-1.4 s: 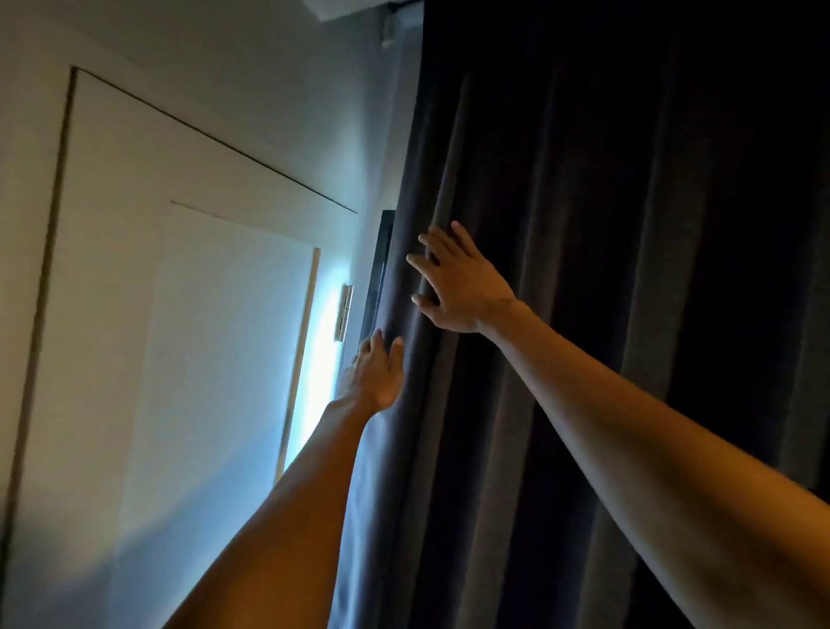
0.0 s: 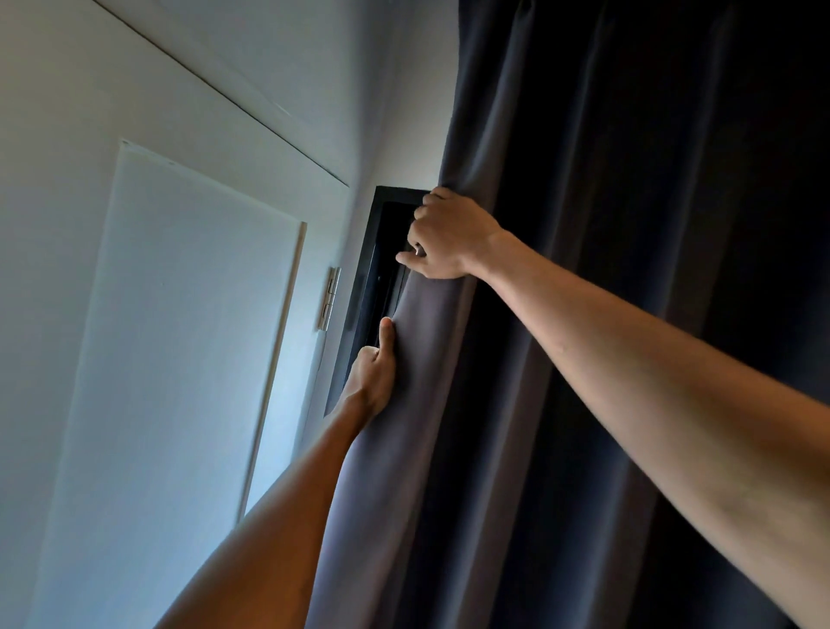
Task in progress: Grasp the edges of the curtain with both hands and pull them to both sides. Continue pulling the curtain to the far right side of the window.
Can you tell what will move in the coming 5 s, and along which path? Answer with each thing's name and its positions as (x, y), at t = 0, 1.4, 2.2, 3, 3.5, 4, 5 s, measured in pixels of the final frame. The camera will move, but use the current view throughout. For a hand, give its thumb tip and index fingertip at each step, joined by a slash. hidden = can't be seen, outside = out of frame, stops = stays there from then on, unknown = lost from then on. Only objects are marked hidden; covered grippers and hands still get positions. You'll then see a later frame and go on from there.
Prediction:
dark grey curtain: (584, 324) outside outside hidden outside outside outside
left hand: (390, 316)/(392, 370) outside outside outside outside outside outside
right hand: (397, 252)/(426, 245) outside outside outside outside outside outside

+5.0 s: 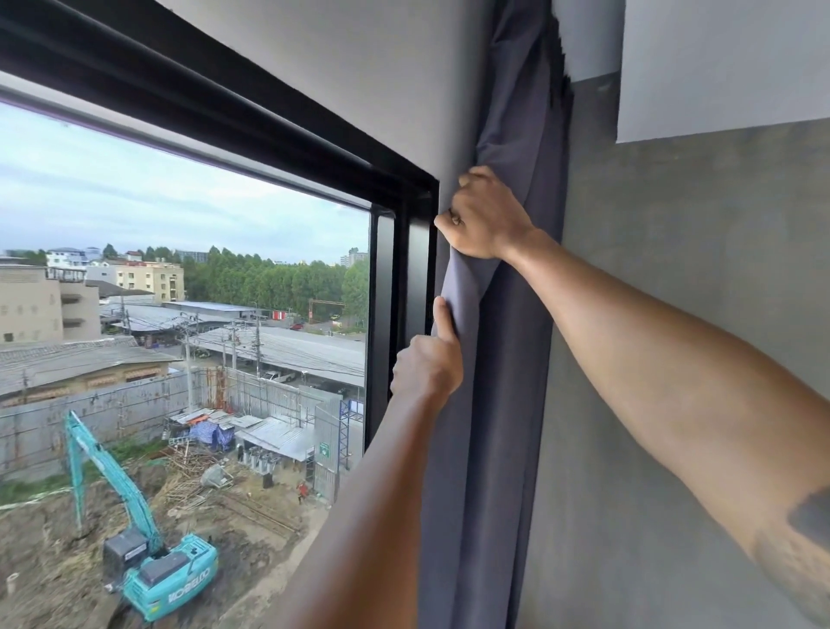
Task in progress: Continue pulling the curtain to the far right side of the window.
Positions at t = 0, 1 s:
dark grey curtain: (499, 324) (520, 297)
left hand: (441, 305)/(428, 341) (479, 286)/(463, 328)
right hand: (450, 206)/(474, 228) (473, 193)/(496, 210)

